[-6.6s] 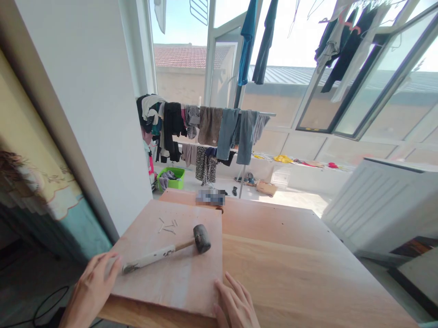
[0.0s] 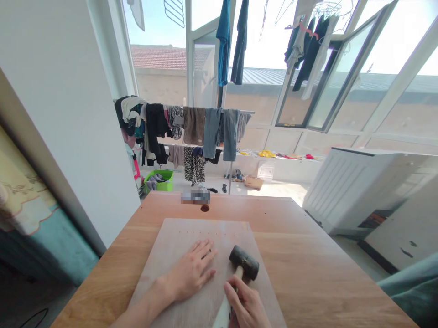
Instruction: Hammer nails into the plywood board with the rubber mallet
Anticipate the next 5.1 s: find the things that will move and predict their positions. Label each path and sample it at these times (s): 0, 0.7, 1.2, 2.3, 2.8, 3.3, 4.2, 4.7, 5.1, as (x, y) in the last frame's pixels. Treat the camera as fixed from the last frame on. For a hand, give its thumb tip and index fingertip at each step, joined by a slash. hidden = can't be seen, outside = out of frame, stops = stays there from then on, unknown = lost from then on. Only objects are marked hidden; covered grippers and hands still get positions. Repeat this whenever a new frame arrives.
rubber mallet: (234, 286) (237, 278) (247, 274) (245, 271) (249, 271) (251, 266) (252, 258) (247, 259) (247, 259)
bunch of nails: (202, 256) (208, 261) (216, 262) stops
metal nail: hidden hidden (209, 260) (233, 228) (233, 230) stops
left hand: (213, 271)/(220, 251) (195, 268)/(200, 264) (199, 267)/(206, 269) (230, 232)/(235, 229) (231, 236)/(237, 232) (234, 235)/(239, 232) stops
right hand: (225, 283)/(228, 300) (230, 282)/(238, 272) (238, 282)/(247, 269) (239, 279)/(244, 264) (242, 276)/(253, 258) (244, 257)/(242, 256) (251, 239)/(244, 235) (244, 241)/(238, 246) (243, 242)/(239, 250)

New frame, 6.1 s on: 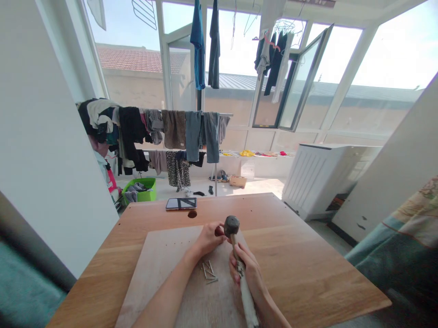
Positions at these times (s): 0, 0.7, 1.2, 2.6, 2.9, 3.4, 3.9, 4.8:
rubber mallet: (240, 262) (243, 260) (242, 250) (244, 249) (245, 249) (248, 246) (233, 240) (239, 263)
metal nail: hidden hidden (208, 261) (215, 235) stops
left hand: (225, 239)/(228, 232) (226, 239)/(225, 229) (201, 267)/(206, 264) (215, 236)/(216, 236) (216, 238)/(216, 238) (215, 237)/(216, 236) (215, 238)/(219, 230) (217, 242)/(216, 229)
right hand: (234, 245)/(229, 246) (236, 243)/(233, 246) (240, 249)/(240, 247) (241, 248)/(240, 247) (241, 248)/(238, 248) (241, 238)/(238, 245) (226, 235)/(223, 238) (237, 266)/(232, 260)

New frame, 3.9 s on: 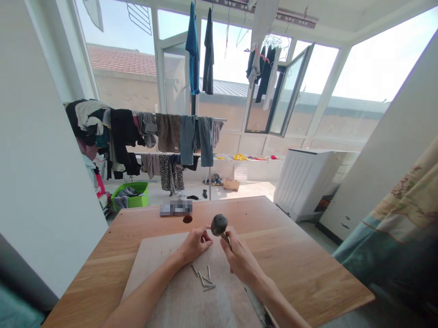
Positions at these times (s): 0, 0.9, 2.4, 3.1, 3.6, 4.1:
rubber mallet: (229, 244) (235, 267) (237, 269) (237, 268) (214, 250) (225, 261)
left hand: (211, 243)/(215, 234) (213, 246)/(212, 233) (200, 243)/(202, 244) (201, 246)/(205, 239) (200, 245)/(202, 239) (200, 255)/(200, 241)
right hand: (223, 239)/(219, 242) (233, 270)/(229, 264) (234, 272)/(230, 262) (233, 268)/(229, 264) (209, 247)/(207, 249) (220, 260)/(217, 260)

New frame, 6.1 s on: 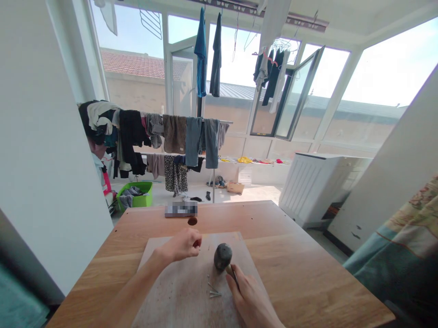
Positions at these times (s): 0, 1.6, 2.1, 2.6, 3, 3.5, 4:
rubber mallet: (233, 274) (215, 258) (229, 272) stops
metal nail: hidden hidden hidden (210, 286) (188, 247) stops
left hand: (195, 250)/(197, 252) (197, 252)/(197, 251) (205, 257)/(204, 252) (208, 286)/(204, 288) (186, 251)/(188, 249) (190, 248)/(192, 245) (191, 248)/(192, 247)
right hand: (229, 275)/(225, 273) (211, 255)/(208, 259) (227, 275)/(222, 270) (226, 279)/(222, 272) (226, 273)/(222, 271) stops

